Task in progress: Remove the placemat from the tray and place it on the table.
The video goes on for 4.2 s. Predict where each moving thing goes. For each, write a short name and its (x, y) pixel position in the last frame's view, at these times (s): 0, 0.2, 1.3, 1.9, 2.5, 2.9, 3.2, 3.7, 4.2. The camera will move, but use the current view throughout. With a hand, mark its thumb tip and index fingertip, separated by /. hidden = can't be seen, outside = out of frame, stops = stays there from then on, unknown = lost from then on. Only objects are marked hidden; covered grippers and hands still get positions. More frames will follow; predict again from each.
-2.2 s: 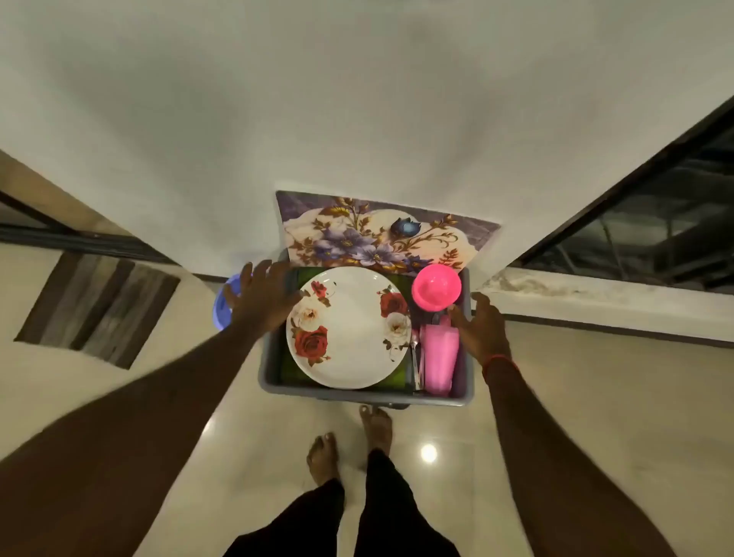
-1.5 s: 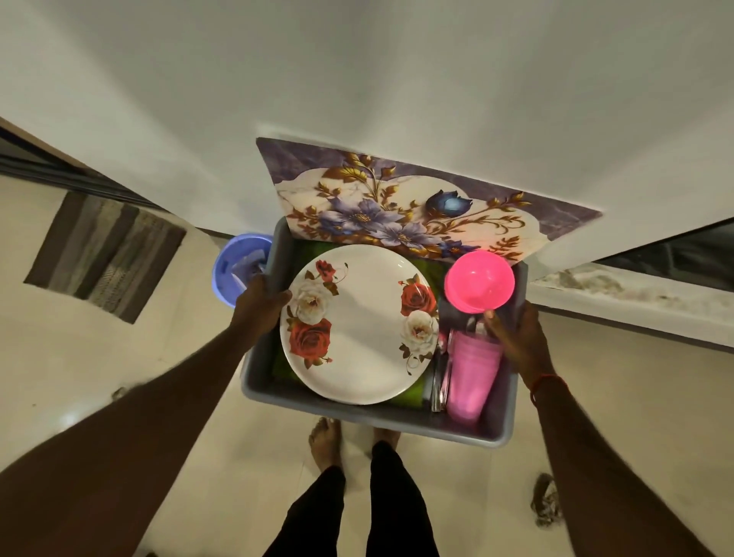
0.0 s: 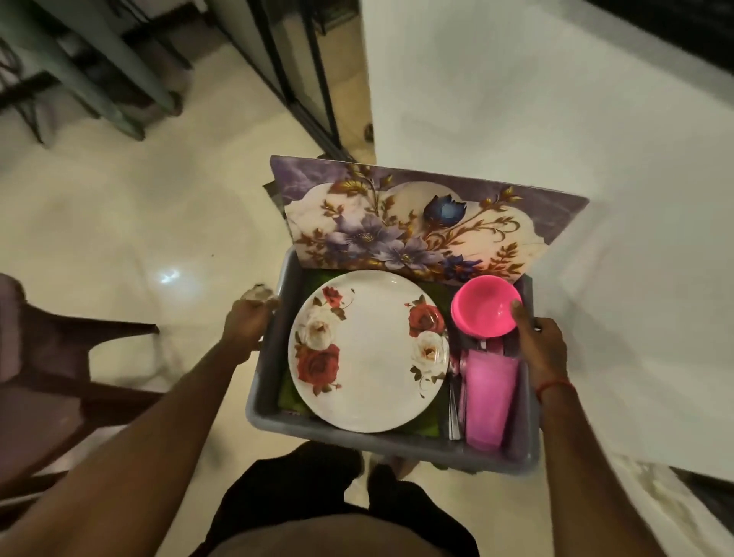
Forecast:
grey plastic tray with dishes: (396, 361) (361, 356) (119, 351) (47, 348) outside outside outside outside (3, 400)
floral placemat: (419, 227) (360, 214) outside outside outside outside outside outside outside
left hand: (279, 300)/(275, 316) (225, 314)/(224, 340) outside outside outside outside outside outside outside
right hand: (514, 303)/(518, 326) (465, 278)/(474, 301) (106, 226)/(138, 238) outside/(13, 241) outside outside outside outside outside

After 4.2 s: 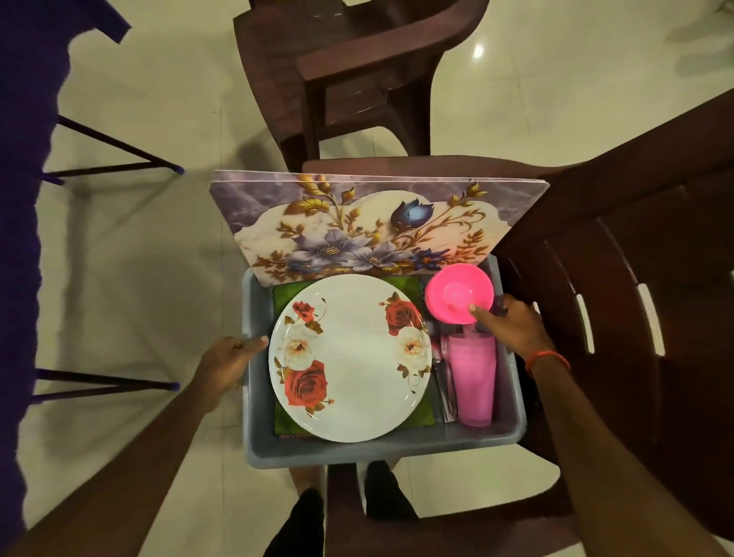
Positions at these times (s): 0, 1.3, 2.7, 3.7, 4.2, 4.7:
floral placemat: (376, 227) (361, 235) outside outside outside outside
left hand: (268, 336)/(252, 360) (204, 277)/(212, 285) outside outside outside outside
right hand: (469, 310)/(485, 311) (505, 232)/(506, 218) (45, 341)/(53, 346) outside outside outside

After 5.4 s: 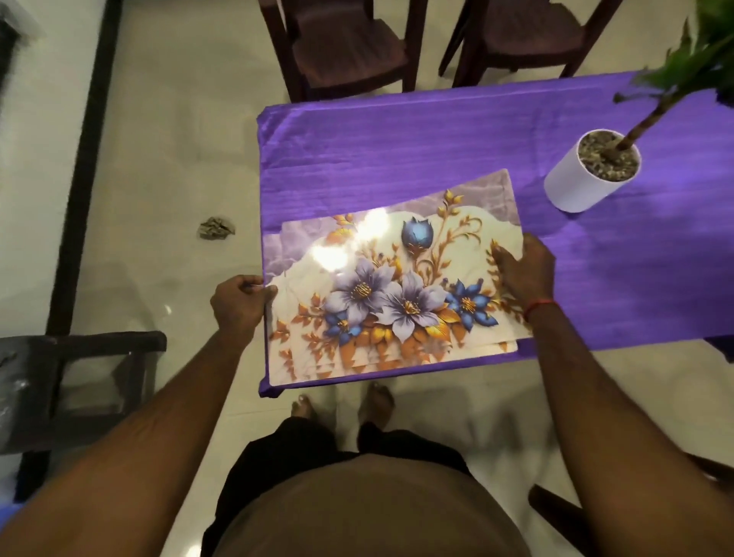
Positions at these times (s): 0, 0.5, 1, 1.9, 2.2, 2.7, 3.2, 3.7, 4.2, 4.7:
floral placemat: (399, 276) (394, 280) (396, 283) (398, 281) (399, 283) (405, 279) (341, 269) (191, 281) (149, 242) (132, 158)
floral placemat: (388, 296) (385, 302) (384, 303) (384, 302) (386, 302) (391, 298) (411, 305) stops
left hand: (276, 291)/(262, 288) (271, 294)/(260, 286) (271, 295)/(262, 285) (274, 294)/(260, 286) (273, 294)/(263, 286) (275, 289)/(262, 281) (211, 266)/(227, 279) (60, 294)/(82, 289) (14, 253)/(37, 250) (3, 153)/(25, 156)
right hand: (496, 250)/(506, 247) (490, 256)/(499, 254) (490, 258)/(500, 254) (489, 255)/(497, 252) (489, 258)/(497, 255) (492, 250)/(499, 239) (442, 240)/(454, 218) (263, 238)/(296, 222) (241, 191)/(244, 184) (224, 107)/(231, 109)

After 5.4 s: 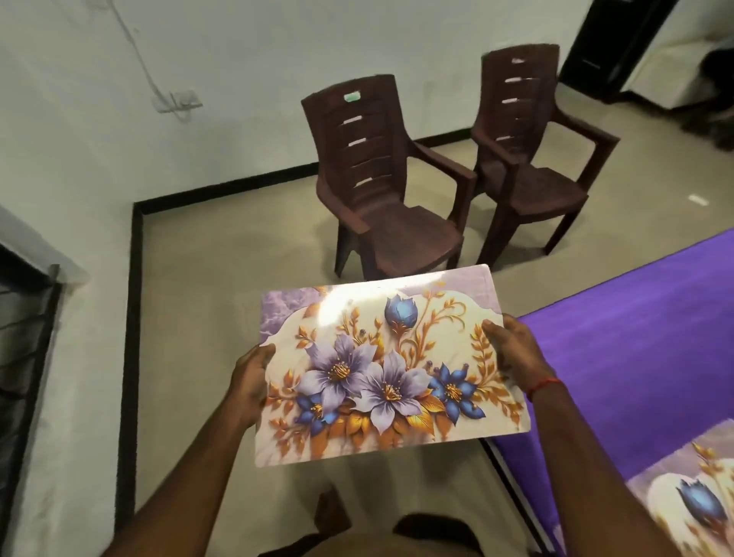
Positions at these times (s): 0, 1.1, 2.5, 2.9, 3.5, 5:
floral placemat: (387, 365) (476, 272) (562, 307) (586, 324) (615, 337) (613, 361)
left hand: (274, 351)/(286, 348) (409, 219)/(413, 228) (546, 232)/(541, 241) (595, 246)/(590, 256) (666, 282)/(661, 292) (672, 316)/(690, 321)
right hand: (488, 319)/(481, 322) (572, 291)/(571, 290) (622, 397)/(632, 407) (621, 423)/(625, 433) (592, 402)/(591, 411) (560, 400)/(551, 411)

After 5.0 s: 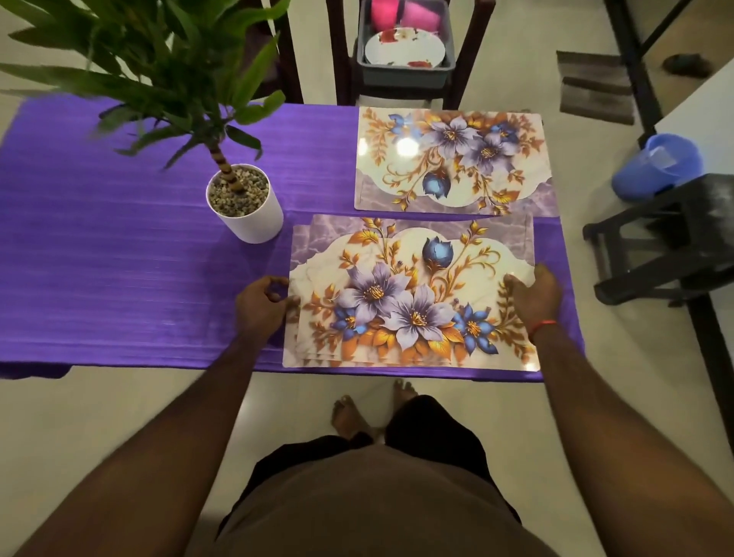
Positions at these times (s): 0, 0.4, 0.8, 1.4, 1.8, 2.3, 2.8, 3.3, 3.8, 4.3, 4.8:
floral placemat: (422, 287) (416, 286) (404, 288) (404, 293) (401, 292) (404, 288) (406, 287) (398, 288) (408, 290) (366, 296) (232, 323)
floral placemat: (407, 299) (401, 300) (393, 303) (394, 303) (390, 301) (384, 302) (385, 302) (385, 301) (338, 295) stops
left hand: (301, 299)/(287, 286) (294, 300)/(286, 283) (287, 300)/(283, 283) (285, 301)/(279, 286) (280, 301)/(276, 286) (282, 304)/(277, 286) (281, 307)/(279, 285) (281, 304)/(277, 288) (294, 308)/(278, 298) (231, 312)/(247, 320) (92, 348)/(115, 353)
right hand: (509, 280)/(519, 277) (507, 267)/(518, 265) (501, 275)/(508, 270) (497, 277)/(506, 275) (492, 279)/(501, 279) (500, 278)/(506, 273) (500, 274)/(505, 267) (491, 273)/(499, 261) (494, 264)/(496, 250) (453, 254)/(451, 242) (303, 260)/(315, 243)

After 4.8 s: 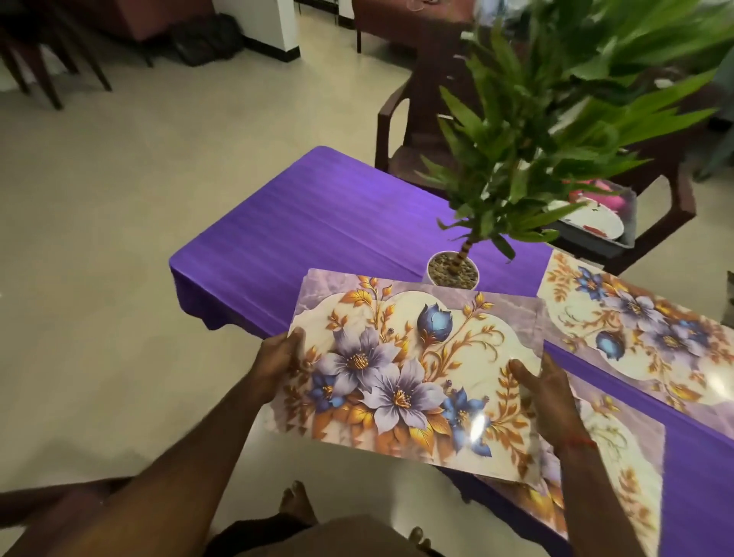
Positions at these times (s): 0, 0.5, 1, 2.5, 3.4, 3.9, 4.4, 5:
floral placemat: (415, 372) (318, 322) (287, 282) (291, 257) (280, 262) (282, 264) (283, 265) (289, 268)
left hand: (303, 331)/(311, 343) (218, 295)/(226, 304) (197, 259)/(200, 269) (227, 224)/(221, 217) (223, 227)/(220, 217) (221, 228)/(227, 216) stops
right hand: (509, 356)/(514, 345) (407, 290)/(418, 284) (364, 256)/(369, 257) (355, 262)/(367, 267) (351, 279)/(362, 279) (350, 280)/(362, 281) (351, 283)/(361, 286) (353, 286)/(362, 288)

